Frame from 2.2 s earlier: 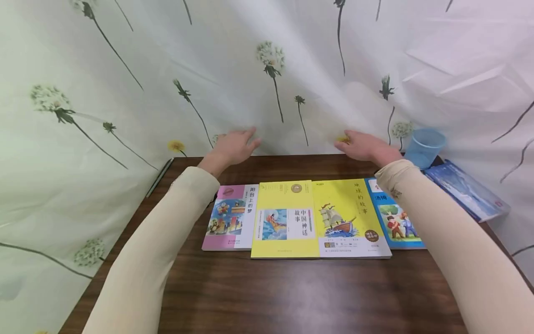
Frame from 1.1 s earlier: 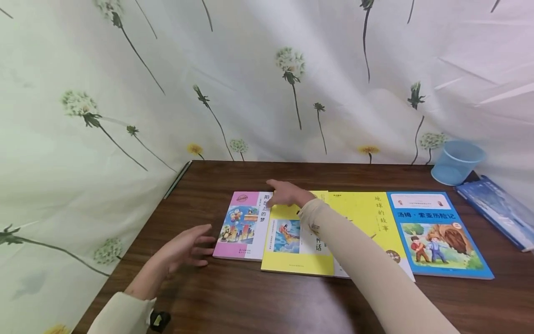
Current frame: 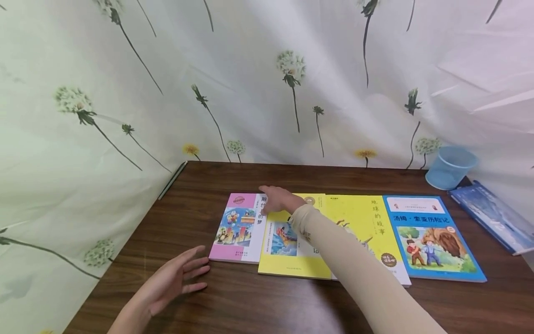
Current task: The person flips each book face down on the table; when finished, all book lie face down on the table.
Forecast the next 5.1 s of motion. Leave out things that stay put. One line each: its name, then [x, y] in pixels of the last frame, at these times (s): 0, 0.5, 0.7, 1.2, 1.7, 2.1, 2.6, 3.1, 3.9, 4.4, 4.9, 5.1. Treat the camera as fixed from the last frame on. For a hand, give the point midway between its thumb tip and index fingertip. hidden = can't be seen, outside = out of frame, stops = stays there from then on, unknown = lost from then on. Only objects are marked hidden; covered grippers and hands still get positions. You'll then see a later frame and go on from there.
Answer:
small pink book: [239, 227] [239, 227] [239, 227] [239, 227] [237, 226] [236, 226] [236, 226] [236, 224] [235, 220] [233, 218] stops
left hand: [189, 246] [189, 244] [191, 246] [190, 247] [190, 244] [197, 239] [205, 240] [206, 235] [202, 230] [200, 226] stops

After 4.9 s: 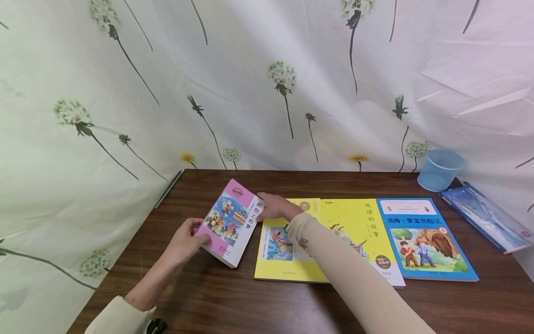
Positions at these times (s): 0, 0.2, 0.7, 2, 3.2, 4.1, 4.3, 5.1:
small pink book: [228, 222] [228, 222] [229, 220] [232, 224] [240, 221] [241, 225] [239, 228] [237, 222]
left hand: [196, 230] [197, 230] [197, 228] [202, 231] [222, 239] [233, 235] [217, 229] [209, 237]
right hand: [246, 206] [245, 206] [245, 206] [233, 182] [233, 187] [240, 192] [239, 192] [239, 187]

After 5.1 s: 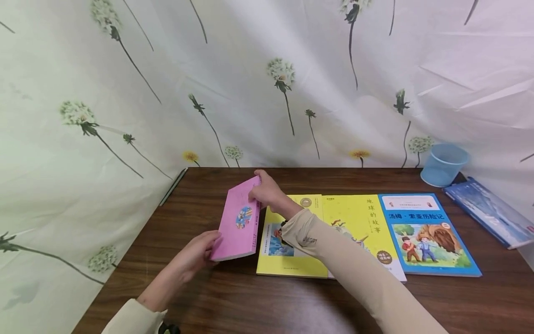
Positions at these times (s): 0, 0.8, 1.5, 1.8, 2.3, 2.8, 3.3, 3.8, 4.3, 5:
small pink book: [239, 219] [232, 218] [231, 225] [232, 228] [232, 228] [231, 229] stops
left hand: [211, 234] [198, 227] [194, 231] [196, 233] [190, 241] [195, 239] [194, 236] [191, 234] [225, 235] [247, 252]
right hand: [240, 184] [241, 188] [244, 197] [244, 199] [248, 203] [247, 204] [245, 205] [252, 200] [298, 200] [304, 205]

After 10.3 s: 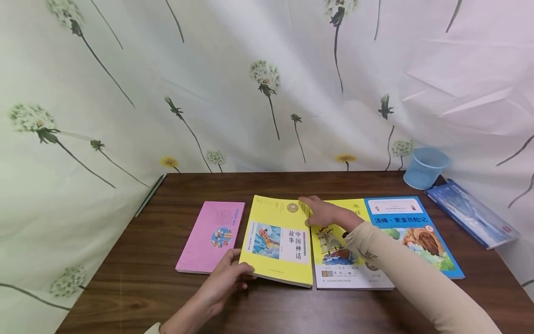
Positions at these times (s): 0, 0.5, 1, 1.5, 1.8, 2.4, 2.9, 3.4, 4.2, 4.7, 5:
yellow Chinese mythology book: [277, 239] [274, 237] [271, 236] [268, 233] [264, 232] [261, 230] [260, 230] [264, 231] [269, 232] [275, 227] [283, 227]
left hand: [239, 258] [238, 256] [236, 252] [233, 248] [230, 248] [227, 243] [225, 244] [234, 246] [253, 249] [265, 247] [282, 251]
right hand: [291, 210] [290, 210] [286, 210] [285, 210] [283, 211] [281, 212] [273, 204] [253, 184] [259, 172] [271, 171] [279, 175]

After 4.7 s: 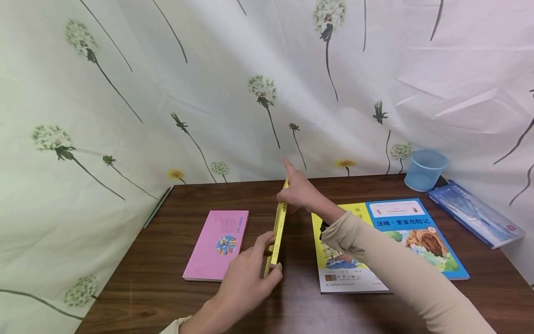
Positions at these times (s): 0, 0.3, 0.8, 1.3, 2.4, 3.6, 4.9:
yellow Chinese mythology book: [277, 232] [285, 232] [289, 237] [286, 228] [284, 233] [275, 238] [274, 246]
left hand: [266, 250] [283, 254] [270, 252] [258, 253] [241, 250] [230, 251] [232, 258]
right hand: [271, 177] [279, 181] [288, 185] [290, 173] [296, 188] [289, 194] [286, 200]

